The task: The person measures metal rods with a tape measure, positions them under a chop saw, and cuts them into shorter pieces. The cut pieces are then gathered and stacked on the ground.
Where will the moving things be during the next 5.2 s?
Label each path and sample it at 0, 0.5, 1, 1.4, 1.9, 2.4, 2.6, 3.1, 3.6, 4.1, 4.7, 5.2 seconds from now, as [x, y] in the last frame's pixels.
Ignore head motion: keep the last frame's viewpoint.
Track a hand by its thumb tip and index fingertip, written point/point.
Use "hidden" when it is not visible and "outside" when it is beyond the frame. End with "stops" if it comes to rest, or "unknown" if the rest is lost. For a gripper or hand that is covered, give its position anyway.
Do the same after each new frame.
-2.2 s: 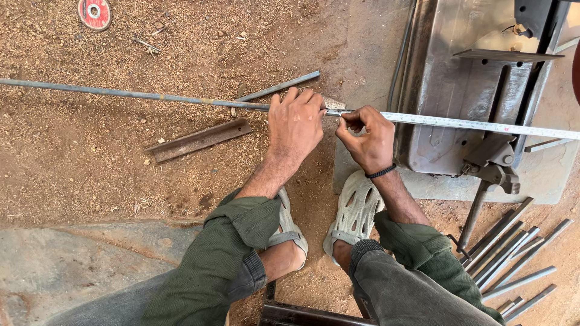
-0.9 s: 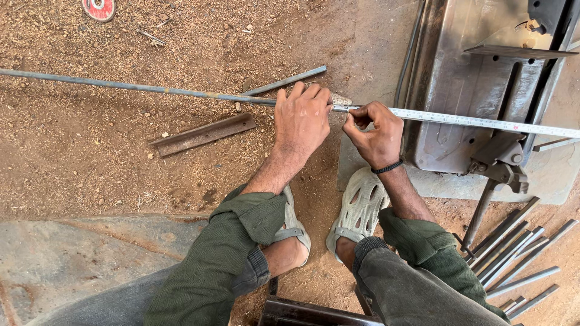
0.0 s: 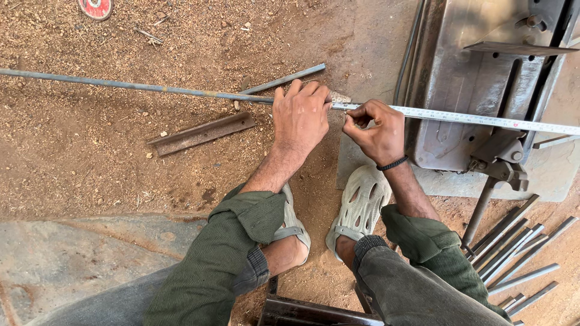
long thin grey metal rod: [222, 95] [222, 95] [222, 95] [222, 95] [222, 95] [222, 95] [222, 95] [222, 95] [222, 95] [222, 95] [233, 92] [323, 59]
white and blue tape measure: [319, 104] [319, 103] [319, 105] [320, 101] [320, 97] [319, 96] [319, 98] [320, 94] [308, 112] [298, 146] [289, 179] [289, 179]
small white chalk piece: [346, 112] [347, 116] [432, 155] [437, 168] [438, 177] stops
blue chop saw with red blade: [560, 29] [560, 29] [560, 29] [560, 29] [560, 29] outside outside outside outside outside outside outside
left hand: [330, 106]/[323, 100] [329, 104]/[323, 100] [329, 107]/[324, 103] [333, 108]/[328, 104] [331, 105]/[326, 99] [330, 104]/[325, 100] [331, 104]/[327, 99] [330, 100]/[326, 95] [340, 136]/[322, 117] [324, 179]/[326, 145] [237, 94]/[224, 87] [400, 73]/[385, 70]
right hand: [348, 116]/[355, 116] [350, 119]/[355, 118] [432, 158]/[436, 156] [437, 168]/[444, 164] outside outside outside outside outside outside outside outside

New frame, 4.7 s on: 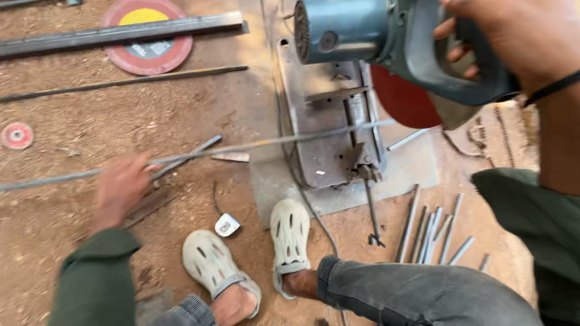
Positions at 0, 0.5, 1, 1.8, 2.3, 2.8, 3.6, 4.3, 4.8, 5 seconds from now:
long thin grey metal rod: [150, 163] [213, 117] [208, 117] [209, 116] [206, 117] [207, 121] [209, 119] [219, 117] stops
blue chop saw with red blade: [403, 41] [398, 35] [389, 40] [390, 60] [383, 64] [383, 59] [383, 68] [384, 64] stops
left hand: [156, 165]/[144, 165] [274, 111]/[264, 113] [263, 115]/[244, 117] [251, 117]/[229, 121] [253, 116]/[230, 122] [254, 116]/[232, 121] [254, 117]/[230, 123] [254, 115]/[233, 119] stops
right hand: outside/[447, 10] [446, 4]/[440, 9] [438, 10]/[432, 30] [432, 63]/[424, 57] [420, 77]/[413, 72] [421, 70]/[412, 68] [417, 88]/[413, 87] [415, 94]/[413, 93] stops

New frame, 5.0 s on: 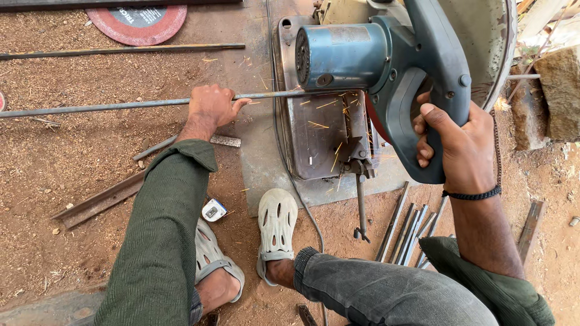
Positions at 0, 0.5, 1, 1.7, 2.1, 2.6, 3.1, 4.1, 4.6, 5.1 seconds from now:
long thin grey metal rod: [210, 99] [210, 99] [210, 98] [211, 97] [210, 98] [209, 97] [177, 137] [145, 159] [212, 182] [248, 170]
blue chop saw with red blade: [397, 68] [396, 69] [396, 69] [396, 70] [396, 70] [385, 83] [402, 59] [399, 45] [388, 50] [395, 47]
left hand: [249, 101]/[227, 102] [250, 101]/[227, 103] [250, 100]/[227, 102] [250, 101]/[227, 103] [249, 101]/[226, 103] [252, 100]/[229, 102] [247, 132]/[222, 130] [149, 150]/[139, 144] [247, 165]/[238, 156] [176, 169]/[171, 158]
right hand: [427, 107]/[423, 103] [425, 108]/[422, 105] [425, 110]/[421, 106] [423, 113]/[420, 107] [421, 114]/[418, 109] [397, 145]/[399, 135] [453, 48]/[444, 46] [459, 15]/[442, 37] [439, 30]/[427, 41] [403, 45]/[400, 38]

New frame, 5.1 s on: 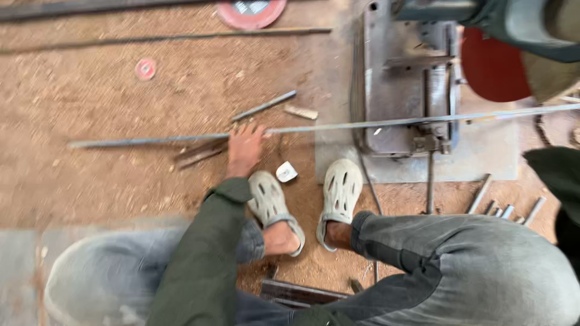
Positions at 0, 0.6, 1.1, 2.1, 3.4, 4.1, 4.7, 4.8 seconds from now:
long thin grey metal rod: [335, 127] [308, 133] stops
white and blue tape measure: [286, 172] [290, 170] [328, 171] [290, 137] [310, 138] [281, 120] [286, 137] [289, 134]
left hand: [268, 137]/[265, 127] [290, 180]/[295, 157] [340, 180]/[331, 150] [293, 147]/[290, 143] [319, 140]/[312, 136] [297, 122]/[290, 113] [297, 133]/[289, 131] [301, 133]/[292, 129]
right hand: [503, 11]/[500, 7] [344, 166]/[342, 156] [341, 166]/[339, 169] [533, 175]/[526, 173] [468, 131]/[462, 133] [467, 170]/[467, 163] [372, 139]/[382, 139] [374, 139]/[381, 138]

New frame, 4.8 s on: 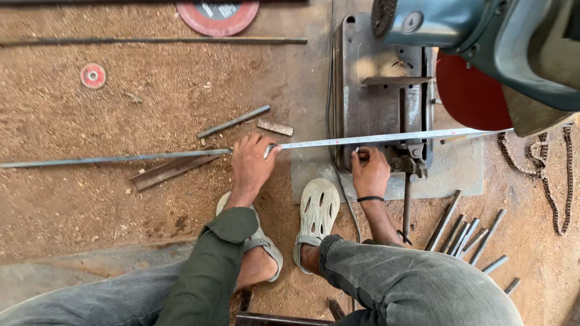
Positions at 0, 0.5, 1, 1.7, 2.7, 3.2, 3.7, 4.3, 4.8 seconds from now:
long thin grey metal rod: [290, 146] [290, 146] [290, 146] [290, 146] [290, 146] [271, 153] [296, 112] [316, 94] [320, 98]
white and blue tape measure: [267, 150] [278, 146] [275, 141] [276, 141] [270, 179] [267, 198] stops
small white chalk piece: [357, 150] [330, 155] [318, 144] [318, 146] [358, 168] stops
blue chop saw with red blade: [489, 34] [489, 34] [489, 34] [489, 34] [489, 34] [483, 43] [478, 40] [471, 48] [462, 67]
left hand: [280, 151]/[271, 146] [291, 147]/[283, 142] [290, 144]/[284, 141] [290, 145]/[284, 143] [293, 182]/[282, 169] [203, 162]/[192, 155] [273, 113]/[259, 113] [309, 97]/[291, 96] [308, 101]/[291, 100]
right hand: [356, 155]/[363, 154] [331, 160]/[333, 154] [317, 146]/[322, 144] [317, 149]/[322, 148] [379, 165]/[382, 159] [557, 7]/[542, 33] [549, 10]/[541, 26] [546, 20]/[535, 22] [503, 77]/[491, 80]

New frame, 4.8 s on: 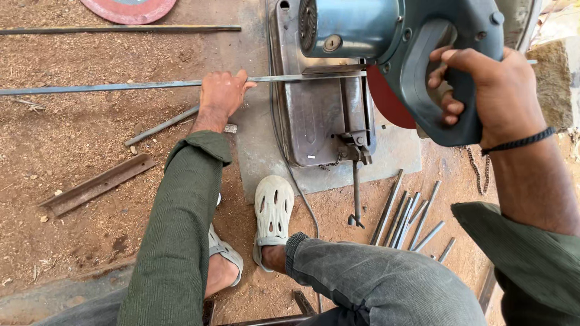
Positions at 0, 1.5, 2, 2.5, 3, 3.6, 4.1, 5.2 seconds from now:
right hand: [451, 55]/[439, 58] [447, 65]/[433, 63] [439, 68]/[427, 67] [432, 70]/[423, 75] [431, 72]/[425, 78] [432, 80]/[428, 85] [432, 82]/[428, 86] [430, 86]/[425, 88]

